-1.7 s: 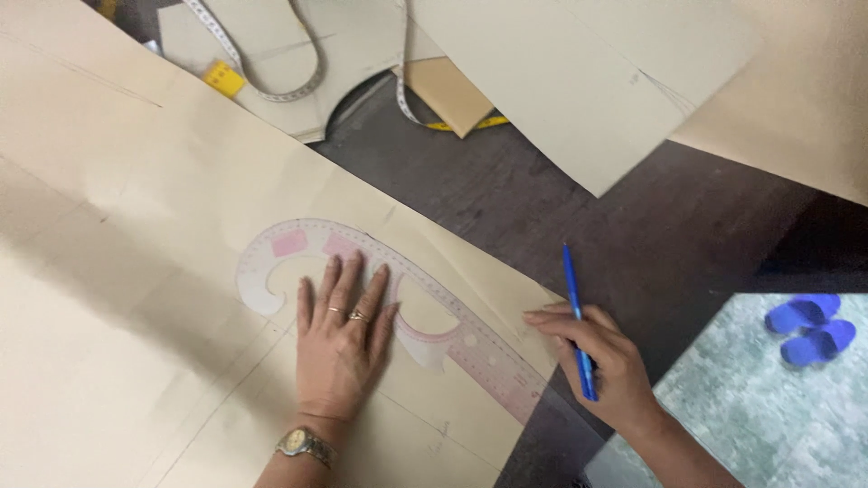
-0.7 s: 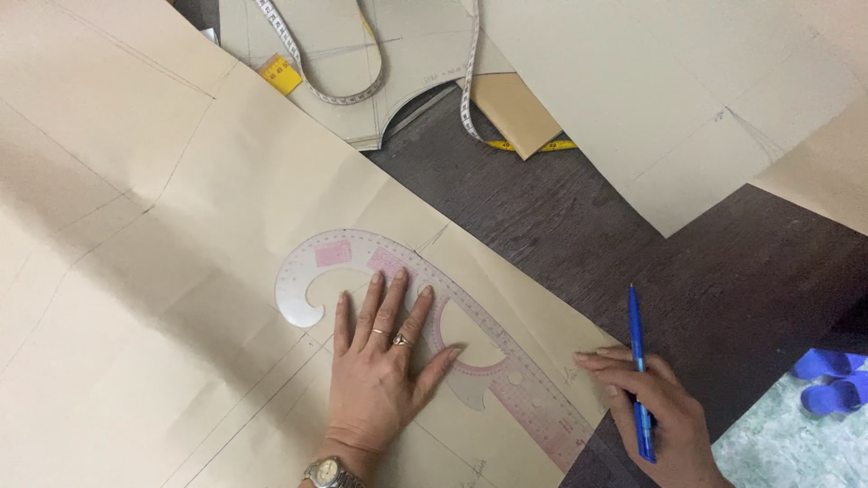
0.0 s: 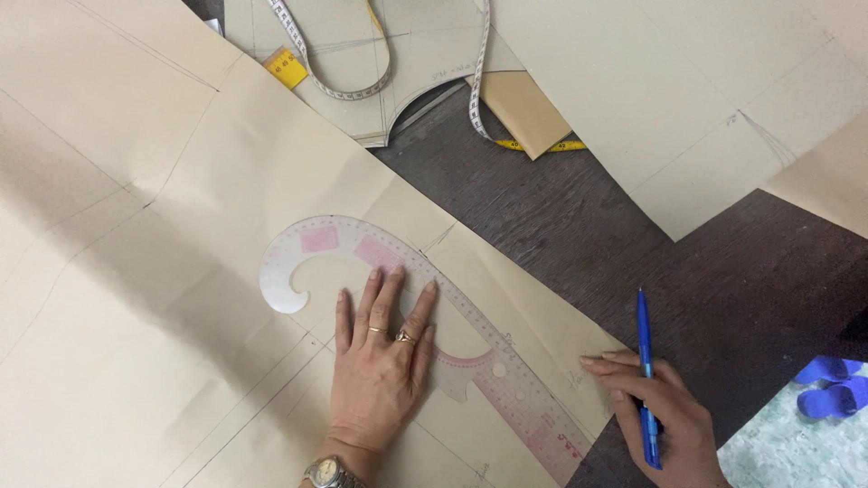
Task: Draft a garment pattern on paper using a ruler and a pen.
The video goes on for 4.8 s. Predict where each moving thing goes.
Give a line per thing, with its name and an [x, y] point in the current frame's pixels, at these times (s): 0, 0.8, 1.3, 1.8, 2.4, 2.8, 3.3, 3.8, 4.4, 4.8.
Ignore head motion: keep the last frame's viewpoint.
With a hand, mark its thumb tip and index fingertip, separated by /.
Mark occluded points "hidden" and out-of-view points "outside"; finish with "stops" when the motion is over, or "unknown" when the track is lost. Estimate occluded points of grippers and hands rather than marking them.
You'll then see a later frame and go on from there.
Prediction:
left hand: [431, 331]/[434, 283] [454, 340]/[430, 279] [451, 338]/[429, 277] [451, 337]/[428, 278] [452, 339]/[426, 276] [454, 339]/[434, 280] [454, 338]/[435, 278] [454, 337]/[434, 279] [457, 337]/[436, 278] [462, 336]/[441, 275]

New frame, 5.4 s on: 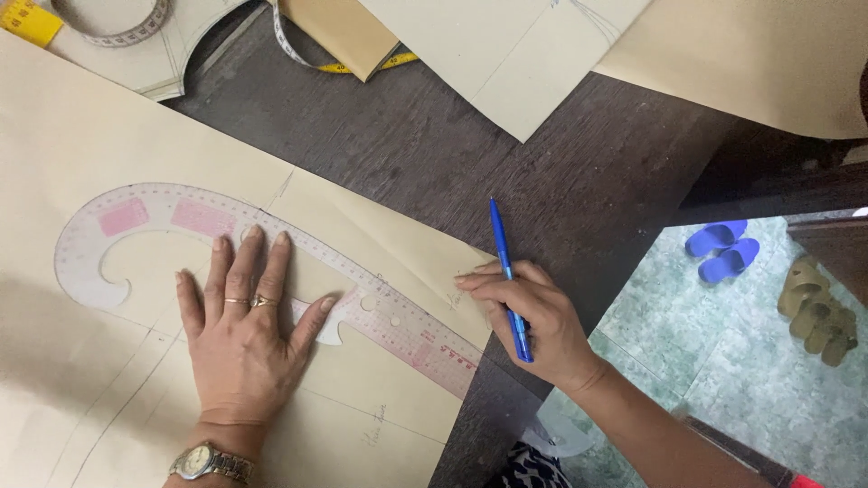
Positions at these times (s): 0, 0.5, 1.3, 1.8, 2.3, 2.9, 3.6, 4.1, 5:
clear pink French curve ruler: [350, 274] [350, 273] [347, 274] [346, 282] [362, 278] [365, 281] stops
blue pen: [509, 279] [509, 280] [507, 279] [498, 346] [515, 325] [517, 327] [525, 331] stops
right hand: [484, 298]/[463, 287] [480, 297]/[464, 288] [478, 297]/[462, 287] [478, 384]/[461, 365] [482, 370]/[469, 361] [486, 369]/[474, 357] [504, 372]/[487, 362] stops

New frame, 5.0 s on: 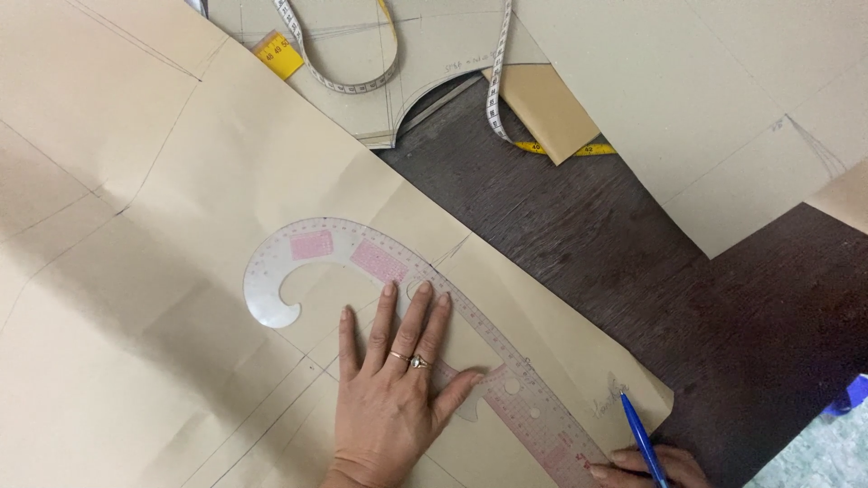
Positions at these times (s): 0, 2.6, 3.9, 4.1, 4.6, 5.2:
blue pen: [646, 447] [648, 464] outside outside outside [705, 484]
left hand: [484, 372]/[446, 297] [473, 347]/[446, 284] [509, 378]/[436, 289] stops
right hand: [608, 484]/[597, 466] outside/[603, 482] outside outside outside outside

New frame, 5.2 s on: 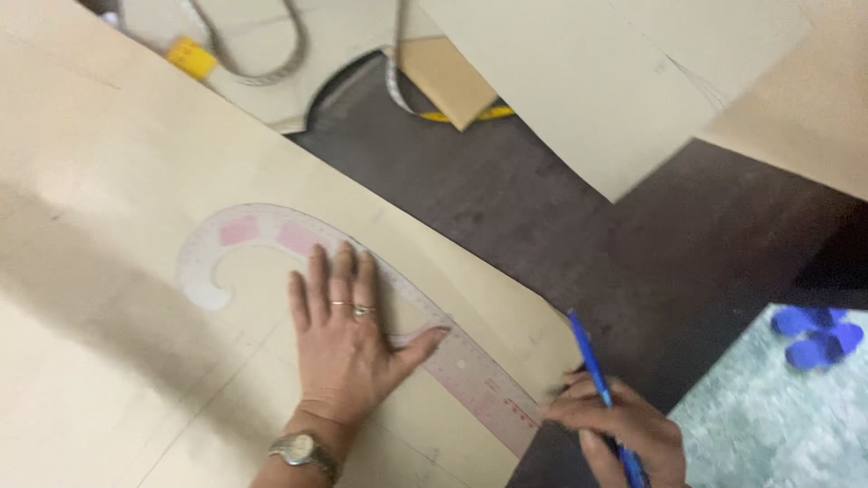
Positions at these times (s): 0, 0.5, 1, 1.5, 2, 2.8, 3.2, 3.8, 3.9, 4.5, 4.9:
clear pink French curve ruler: [431, 312] [414, 318] [406, 312] [414, 313] [418, 311] [420, 309] [417, 310] [406, 310] [406, 311] [419, 314] [438, 332]
blue pen: [605, 399] [392, 247] [391, 251] [487, 328] [589, 424] [624, 456] [533, 365] [383, 243] [393, 249] [641, 467] [540, 388]
left hand: [444, 333]/[364, 255] [437, 337]/[356, 259] [437, 337]/[357, 261] [437, 335]/[360, 261] [437, 334]/[358, 262] [439, 333]/[360, 260] [442, 331]/[361, 257] [435, 336]/[358, 261] [436, 336]/[359, 260] [440, 335]/[365, 261] [422, 347]/[373, 299]
right hand: [581, 415]/[553, 411] [380, 250]/[358, 233] [370, 252]/[359, 240] [462, 327]/[445, 311] [567, 421]/[541, 395] [598, 452]/[573, 431] [507, 360]/[492, 349] [363, 244]/[350, 240] [373, 251]/[360, 247] [611, 454]/[584, 442] [517, 446]/[517, 384]

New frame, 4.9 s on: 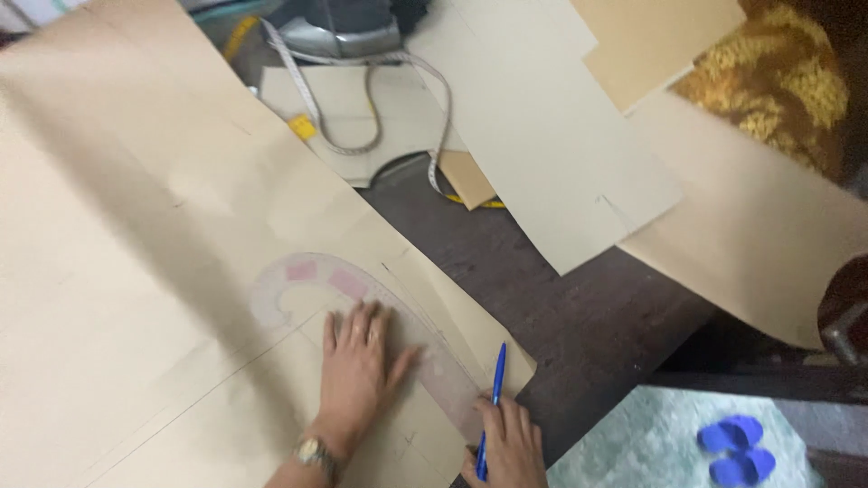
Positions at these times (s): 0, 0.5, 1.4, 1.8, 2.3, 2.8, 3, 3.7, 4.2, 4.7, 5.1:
clear pink French curve ruler: [426, 346] [425, 341] [409, 297] [467, 237] [542, 158] [544, 165] stops
blue pen: [492, 411] [491, 370] [495, 323] [580, 210] [571, 168] [386, 291] [460, 248] [470, 243] stops
left hand: [415, 351]/[384, 311] [357, 469]/[341, 428] [373, 480]/[337, 429] [372, 479]/[333, 431] [350, 452]/[315, 409] [275, 423]/[228, 379] [206, 458]/[154, 416] [203, 455]/[154, 415] [207, 448]/[161, 412] stops
right hand: [468, 457]/[475, 406] [475, 427]/[476, 372] [504, 363]/[482, 327] [568, 234]/[560, 214] [540, 194]/[552, 166] [388, 313]/[366, 284] [451, 277]/[439, 253] [451, 299]/[449, 248] stops

